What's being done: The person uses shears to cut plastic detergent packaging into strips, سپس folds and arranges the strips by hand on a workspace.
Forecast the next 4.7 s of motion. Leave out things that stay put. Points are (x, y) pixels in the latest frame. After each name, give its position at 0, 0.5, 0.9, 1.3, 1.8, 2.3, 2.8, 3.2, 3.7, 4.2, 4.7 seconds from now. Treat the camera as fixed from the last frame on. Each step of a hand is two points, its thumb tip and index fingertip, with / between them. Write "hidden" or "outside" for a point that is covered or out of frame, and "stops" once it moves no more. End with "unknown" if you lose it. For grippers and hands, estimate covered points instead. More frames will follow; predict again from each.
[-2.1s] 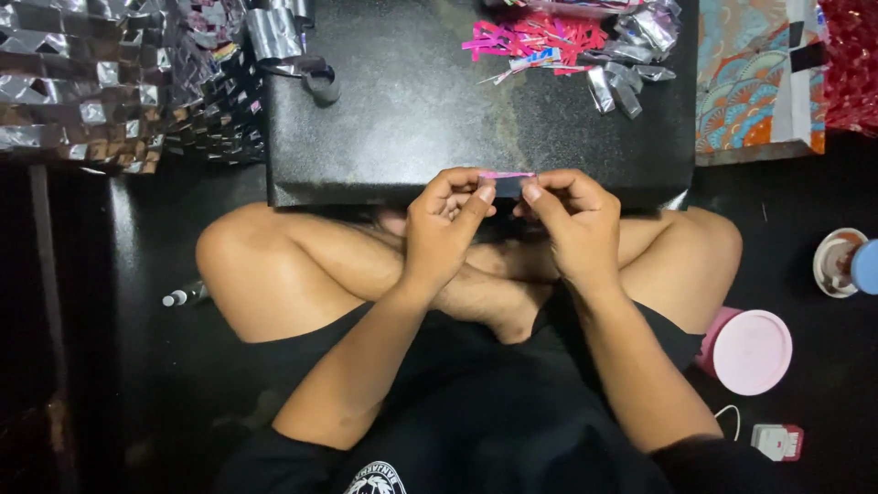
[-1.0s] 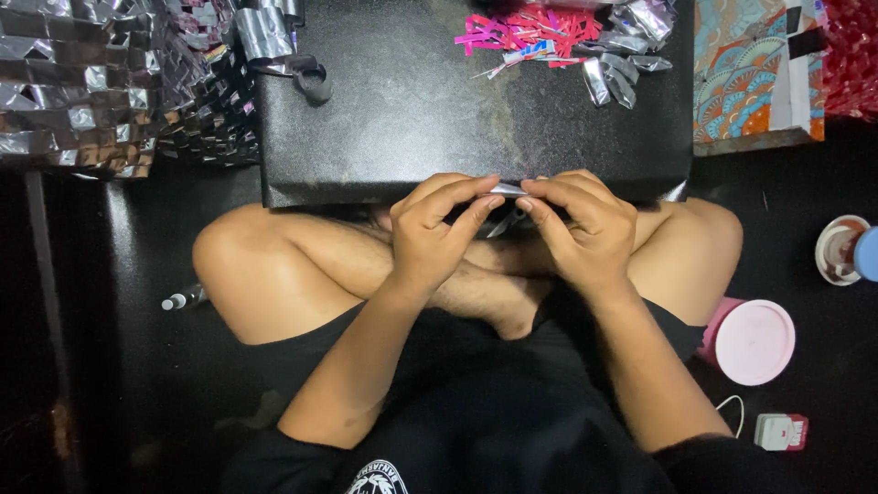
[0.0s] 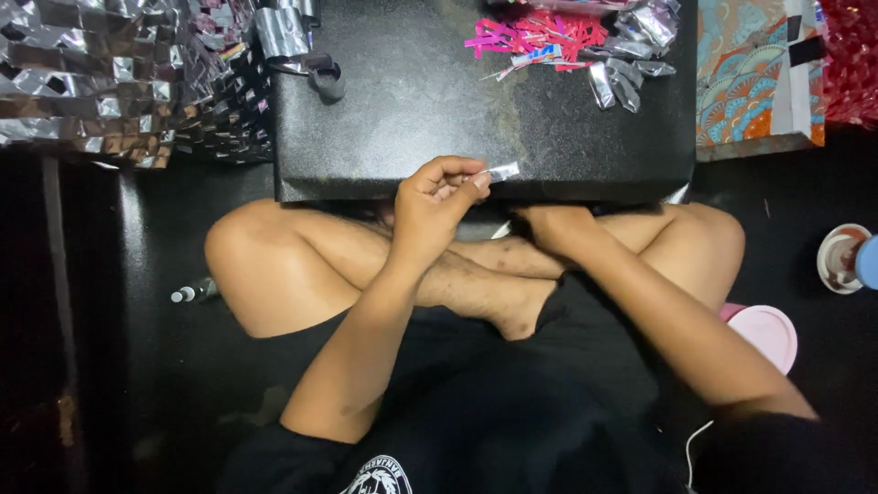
black and grey scissors: hidden hidden (550, 230) (520, 249) (522, 253) (544, 242) (562, 245) (528, 259) (594, 236) (660, 214) (641, 163)
folded silver foil strip: (499, 173) (479, 157) (492, 167) (499, 174) (499, 182) (505, 182) (510, 194) (479, 188) (523, 199) (505, 180) (514, 182)
left hand: (485, 179)/(482, 165) (462, 168)/(458, 154) (475, 181)/(469, 165) (481, 188)/(476, 172) (485, 186)/(489, 205) (484, 188)/(490, 210) (492, 196)/(490, 217) (495, 192)/(498, 185) (506, 213)/(516, 204) (489, 200)/(498, 188) (492, 195)/(490, 188)
right hand: (526, 219)/(518, 211) (508, 243)/(497, 237) (552, 187)/(535, 144) (502, 194)/(497, 142) (503, 192)/(490, 184) (548, 179)/(527, 163) (534, 189)/(539, 190) (507, 203)/(507, 200) (528, 218)/(505, 190) (639, 142)/(642, 91) (572, 148)/(569, 123)

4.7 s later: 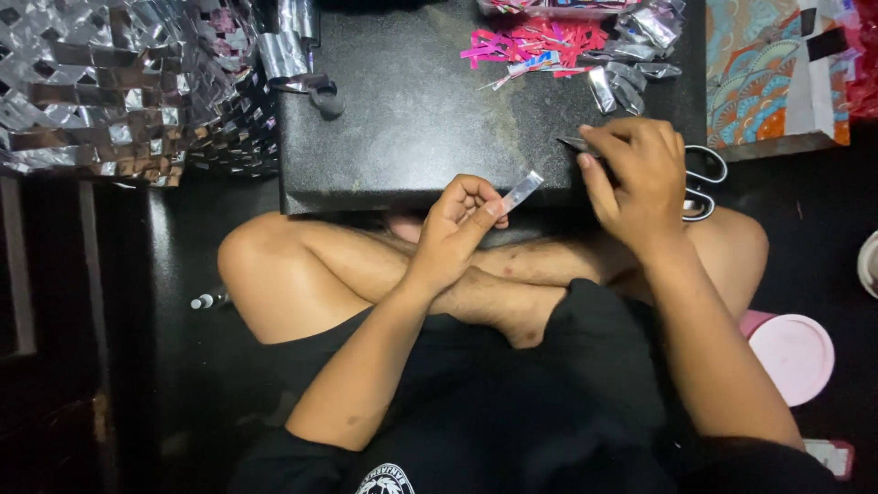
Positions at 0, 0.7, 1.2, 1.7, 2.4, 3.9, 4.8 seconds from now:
folded silver foil strip: (520, 191) (532, 192) (547, 200) (549, 313) (547, 375) (545, 309) (551, 262)
left hand: (497, 204)/(496, 197) (541, 202)/(540, 179) (543, 206)/(543, 191) (547, 315)/(525, 321) (515, 397)/(512, 380) (535, 303)/(514, 300) (539, 284)/(537, 254)
right hand: (578, 156)/(576, 131) (543, 196)/(545, 178) (557, 209)/(557, 209) (559, 296)/(579, 318) (569, 383)/(579, 373) (553, 302)/(578, 311) (561, 273)/(572, 244)

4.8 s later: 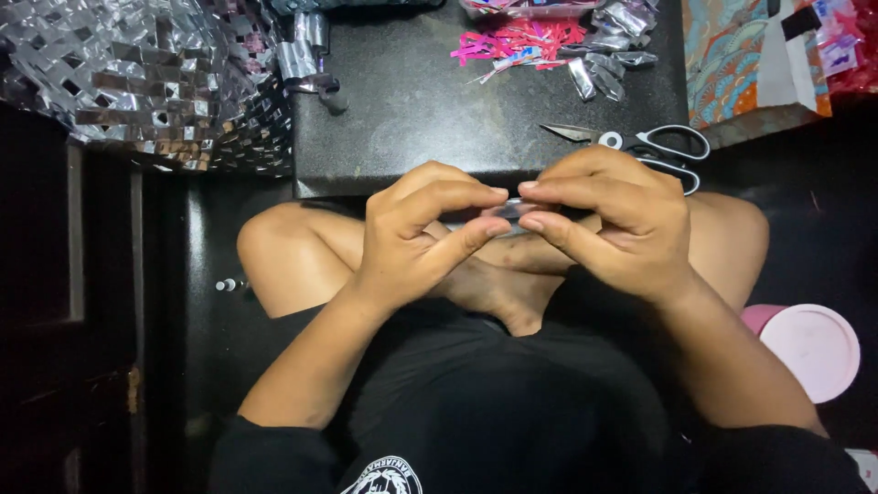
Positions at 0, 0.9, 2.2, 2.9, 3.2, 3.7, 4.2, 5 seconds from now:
folded silver foil strip: (512, 210) (542, 246) (539, 344) (510, 268) (513, 260) (519, 252) (534, 218) (489, 151)
left hand: (501, 230)/(495, 200) (525, 259)/(532, 238) (512, 372)/(500, 362) (497, 279)/(490, 275) (495, 276)/(498, 267) (494, 261)/(481, 242) (514, 241)/(523, 207) (480, 161)/(472, 145)
right hand: (526, 225)/(530, 192) (558, 258)/(563, 228) (559, 371)/(570, 353) (533, 278)/(524, 260) (535, 273)/(542, 265) (549, 261)/(566, 237) (560, 237)/(558, 206) (553, 146)/(564, 130)

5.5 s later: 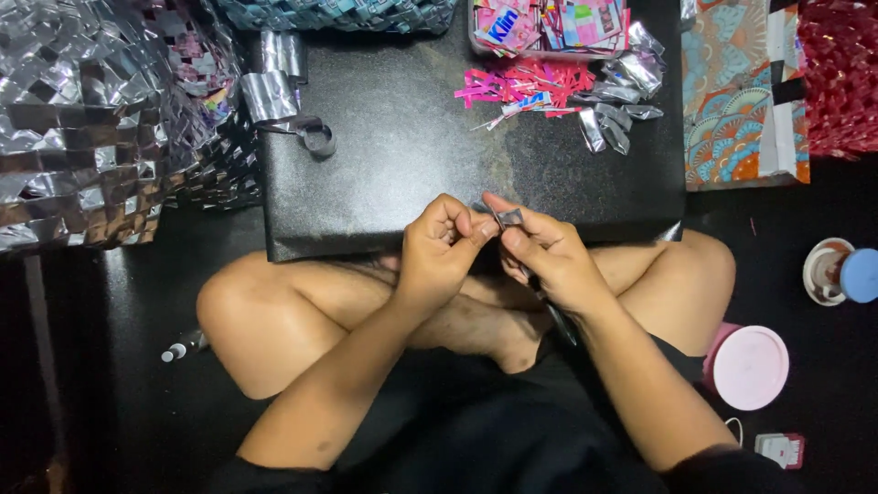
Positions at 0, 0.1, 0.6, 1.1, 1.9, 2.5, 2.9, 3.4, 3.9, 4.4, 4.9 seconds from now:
black and grey scissors: (538, 288) (541, 292) (569, 242) (538, 194) (514, 183) stops
folded silver foil strip: (505, 218) (504, 220) (463, 204) (477, 210) (497, 213) (671, 100) hidden hidden hidden hidden hidden
folded silver foil strip: (591, 129) (591, 129) (591, 129) (591, 129) (591, 129) (591, 129) (591, 129) (606, 139) (615, 169) (610, 181) (555, 195)
left hand: (496, 226)/(471, 236) (498, 228)/(469, 242) (471, 205)/(457, 171) (471, 216)/(448, 207) (483, 218)/(459, 211) (476, 226)/(460, 188) (474, 223)/(460, 190) (586, 204)/(584, 184) (609, 167)/(604, 161) (616, 200)/(639, 162) (555, 233)/(568, 189)
right hand: (511, 235)/(496, 203) (512, 238)/(498, 205) (533, 190)/(525, 161) (479, 176)/(475, 146) (507, 196)/(504, 197) (669, 104)/(692, 101) (642, 155)/(644, 143) (601, 158)/(612, 164) (608, 175)/(629, 167) (608, 189)/(611, 179) (582, 181)/(580, 168)

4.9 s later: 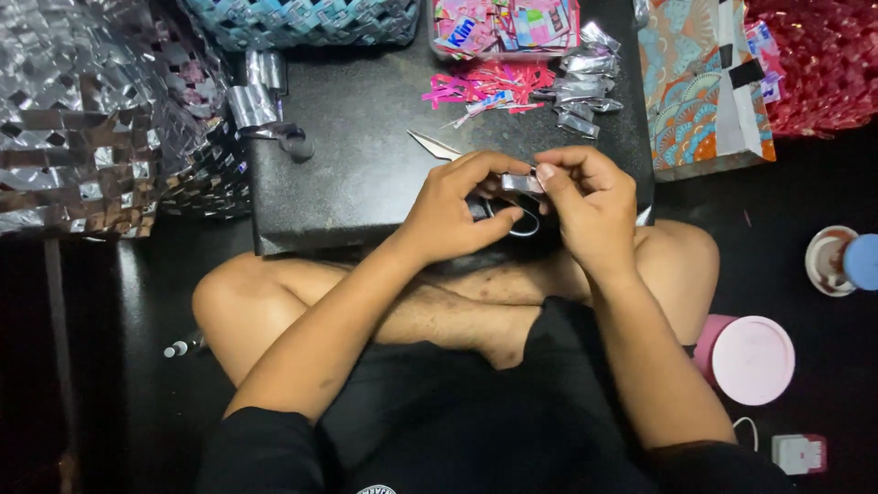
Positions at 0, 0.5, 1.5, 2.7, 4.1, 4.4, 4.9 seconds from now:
black and grey scissors: (487, 189) (487, 189) (487, 189) (521, 238) (529, 183) stops
folded silver foil strip: (521, 184) (501, 175) (528, 186) (486, 132) (575, 98) (595, 97) (628, 95)
left hand: (520, 214)/(524, 172) (489, 177)/(500, 164) (506, 202)/(499, 199) (463, 161)/(461, 140) (443, 148)/(426, 89) (266, 82)/(243, 54) (263, 99)/(248, 77)
right hand: (545, 170)/(542, 159) (501, 189)/(510, 167) (526, 189)/(528, 161) (493, 193)/(510, 122) (591, 118)/(593, 103) (612, 107)/(615, 74) (558, 180)/(548, 153)

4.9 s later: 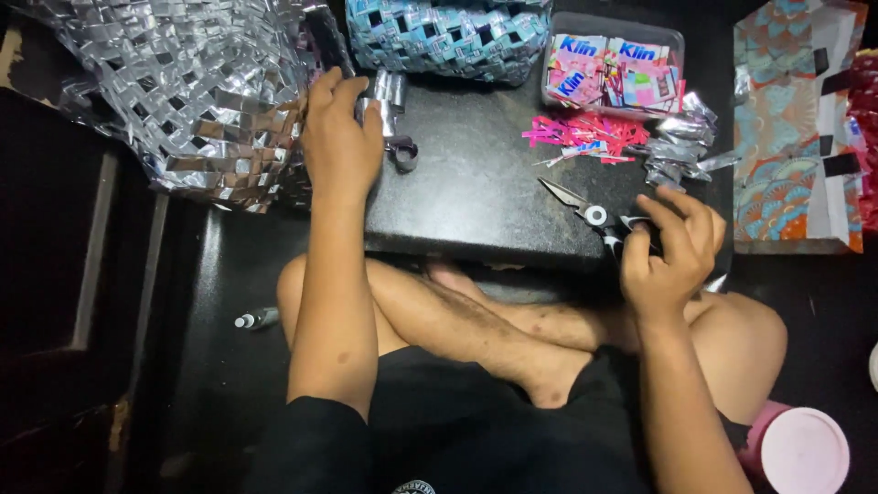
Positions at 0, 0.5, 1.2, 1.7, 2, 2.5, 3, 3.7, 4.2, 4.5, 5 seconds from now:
wide silver foil piece: (368, 113) (367, 103) (551, 247) (609, 294) (602, 291) (581, 286) (570, 283) (565, 293) (564, 282) (562, 280) (555, 278)
left hand: (373, 108)/(364, 86) (368, 108)/(361, 106) (536, 236)/(538, 247) (617, 330)/(593, 310) (597, 300)/(577, 276) (596, 308)/(583, 269) (564, 281)/(562, 269) (546, 288)/(551, 279) (549, 282)/(544, 260) (551, 278)/(551, 263) (539, 272)/(540, 263)
right hand: (643, 228)/(640, 202) (662, 227)/(658, 208) (560, 260)/(567, 231) (638, 280)/(644, 285) (630, 294)/(638, 272) (603, 285)/(624, 260) (585, 285)/(588, 274) (593, 293)/(582, 283) (580, 286)/(588, 269) (582, 283)/(584, 275) (570, 286)/(575, 272)

